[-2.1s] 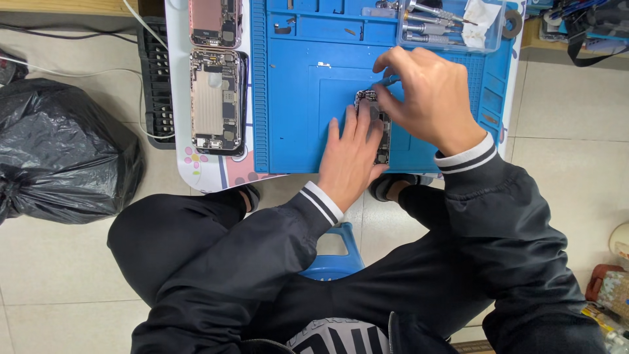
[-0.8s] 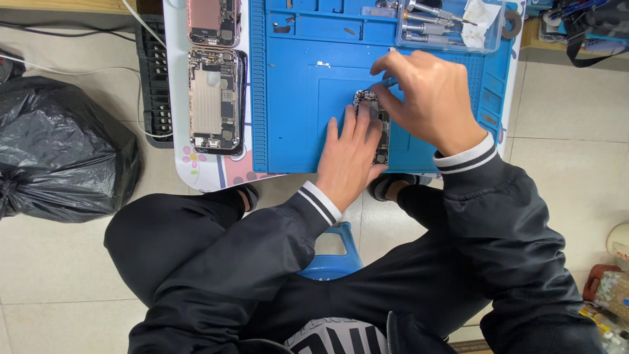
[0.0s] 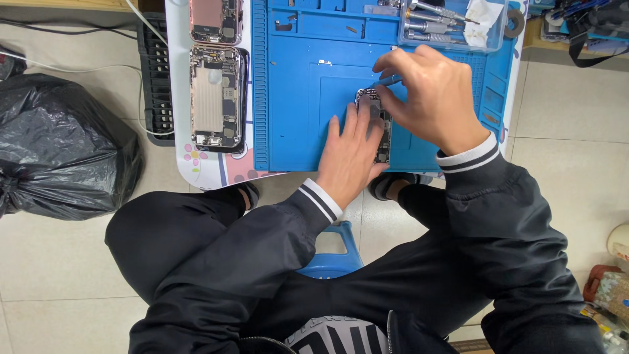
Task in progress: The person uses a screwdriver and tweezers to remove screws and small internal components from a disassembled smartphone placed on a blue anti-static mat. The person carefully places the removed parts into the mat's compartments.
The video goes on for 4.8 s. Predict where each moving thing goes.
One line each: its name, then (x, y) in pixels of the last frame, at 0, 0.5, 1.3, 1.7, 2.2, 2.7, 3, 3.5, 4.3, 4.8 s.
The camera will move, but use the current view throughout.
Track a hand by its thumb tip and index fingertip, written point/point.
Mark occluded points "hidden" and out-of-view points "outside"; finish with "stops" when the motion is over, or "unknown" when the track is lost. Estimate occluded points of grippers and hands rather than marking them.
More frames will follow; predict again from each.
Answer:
blue precision screwdriver: (390, 80) (395, 78) (392, 78) (388, 79) (389, 79) (399, 65) (398, 65) (403, 67) (409, 67) (448, 56)
left hand: (385, 165)/(374, 120) (387, 166)/(376, 118) (386, 165)/(375, 119) (386, 165)/(376, 117) (387, 165)/(376, 119) (388, 166)/(378, 118) (388, 166)/(378, 118) (390, 139)/(366, 92) (388, 117)/(357, 76) (386, 119)/(351, 73)
right hand: (384, 80)/(381, 71) (385, 81)/(388, 74) (383, 79)/(386, 74) (388, 80)/(382, 70) (390, 83)/(382, 70) (387, 68)/(396, 57) (384, 68)/(394, 57) (389, 67)/(397, 67) (386, 65)/(398, 67) (425, 49)/(435, 55)

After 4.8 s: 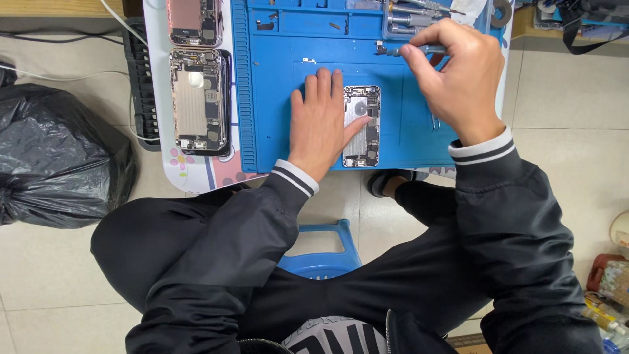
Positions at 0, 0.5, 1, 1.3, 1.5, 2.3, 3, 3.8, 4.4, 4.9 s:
blue precision screwdriver: (421, 50) (478, 55) (502, 50) (500, 86) (498, 71) (479, 61) stops
metal tweezers: (434, 118) (434, 118) (434, 118) (434, 118) (434, 118) (434, 118) (425, 71) (419, 84) (370, 90) (368, 87)
left hand: (370, 116)/(332, 71) (371, 115)/(337, 70) (364, 123)/(332, 74) (359, 146)/(338, 92) (359, 151)/(339, 95) (360, 150)/(347, 97) stops
right hand: (403, 43)/(413, 49) (462, 46)/(471, 48) (496, 56)/(502, 37) (495, 71)/(506, 65) (494, 59)/(503, 53) (416, 88)/(435, 93) (420, 86)/(419, 65) (409, 86)/(404, 76) (372, 94)/(368, 85) (368, 91)/(365, 82)

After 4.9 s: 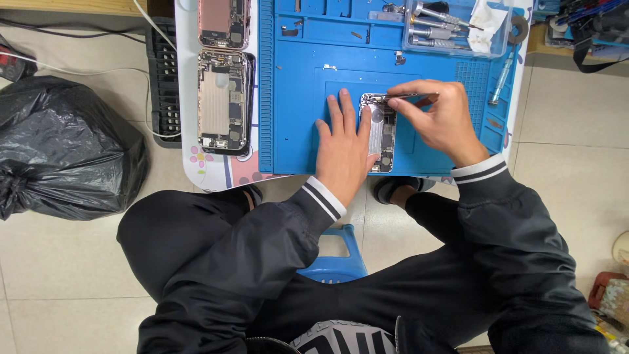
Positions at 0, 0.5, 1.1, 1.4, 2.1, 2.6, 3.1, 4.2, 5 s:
metal tweezers: (407, 95) (407, 94) (409, 93) (407, 93) (416, 87) (416, 87) (420, 81) (370, 36) (367, 41)
small metal bracket: hidden hidden hidden hidden hidden hidden (376, 99) (326, 49) (321, 48)
right hand: (391, 98)/(389, 90) (391, 98)/(388, 91) (392, 97)/(389, 89) (390, 97)/(386, 90) (395, 91)/(394, 91) (392, 93)/(391, 91) (396, 87)/(394, 87) (352, 38)/(350, 43) (347, 44)/(345, 52)

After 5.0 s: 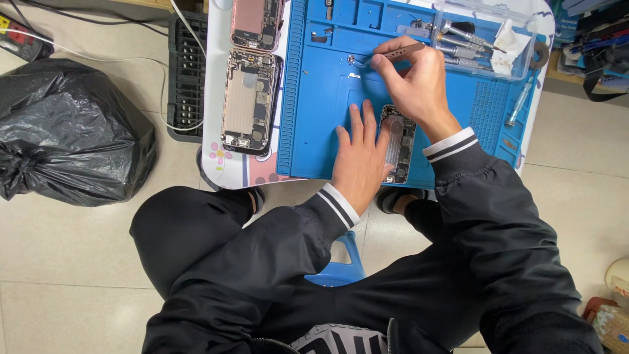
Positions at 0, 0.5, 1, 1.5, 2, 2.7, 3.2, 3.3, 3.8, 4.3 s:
metal tweezers: (393, 54) (390, 57) (384, 58) (387, 57) (377, 58) (377, 58) (378, 56) (378, 56) (376, 61) (373, 63)
right hand: (375, 55)/(372, 63) (373, 57)/(372, 59) (368, 58)/(368, 59) (370, 57)/(369, 59) (362, 57)/(361, 57) (361, 56)/(361, 56) (363, 55)/(362, 55) (363, 55)/(362, 55) (360, 60)/(360, 60) (358, 62)/(357, 62)

